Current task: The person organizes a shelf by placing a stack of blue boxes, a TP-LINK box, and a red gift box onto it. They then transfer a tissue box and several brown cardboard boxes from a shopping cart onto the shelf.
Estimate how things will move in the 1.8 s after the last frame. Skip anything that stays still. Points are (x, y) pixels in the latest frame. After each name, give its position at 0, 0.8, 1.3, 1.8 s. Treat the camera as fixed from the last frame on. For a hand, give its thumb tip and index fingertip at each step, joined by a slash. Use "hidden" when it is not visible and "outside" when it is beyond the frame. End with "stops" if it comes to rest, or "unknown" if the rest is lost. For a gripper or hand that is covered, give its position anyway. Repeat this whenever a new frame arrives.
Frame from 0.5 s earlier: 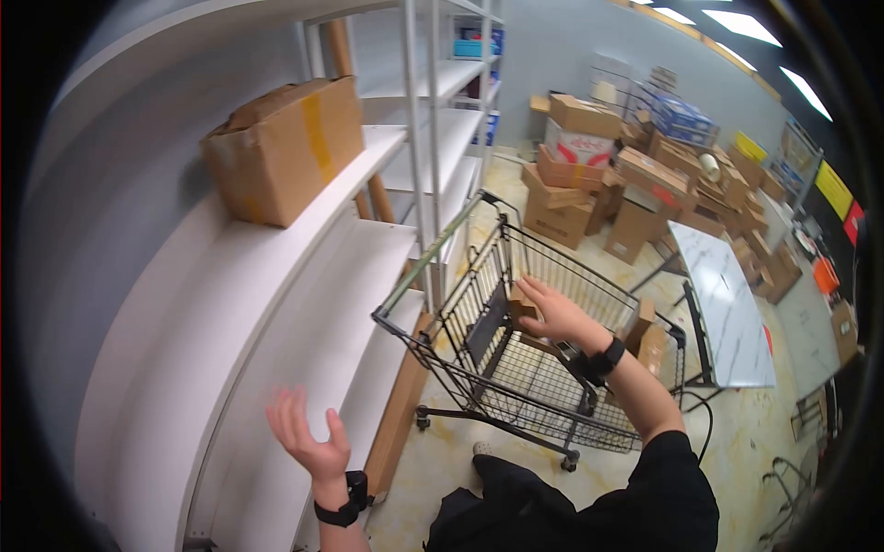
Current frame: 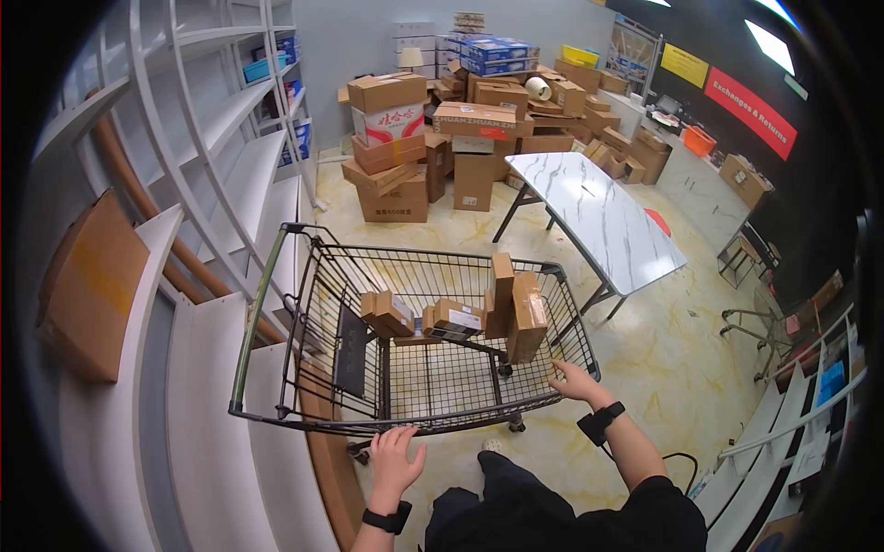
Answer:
large flat brown cardboard box: (526, 319) (543, 287) (602, 264) (399, 502)
black wire shopping cart with green handle: (414, 348) (438, 321) stops
left hand: (423, 447)/(413, 430) (493, 404)/(481, 391) (500, 398)/(480, 375) outside/(283, 533)
right hand: (548, 383)/(551, 360) (545, 304)/(570, 280) (671, 296)/(663, 257) (533, 423)/(496, 395)

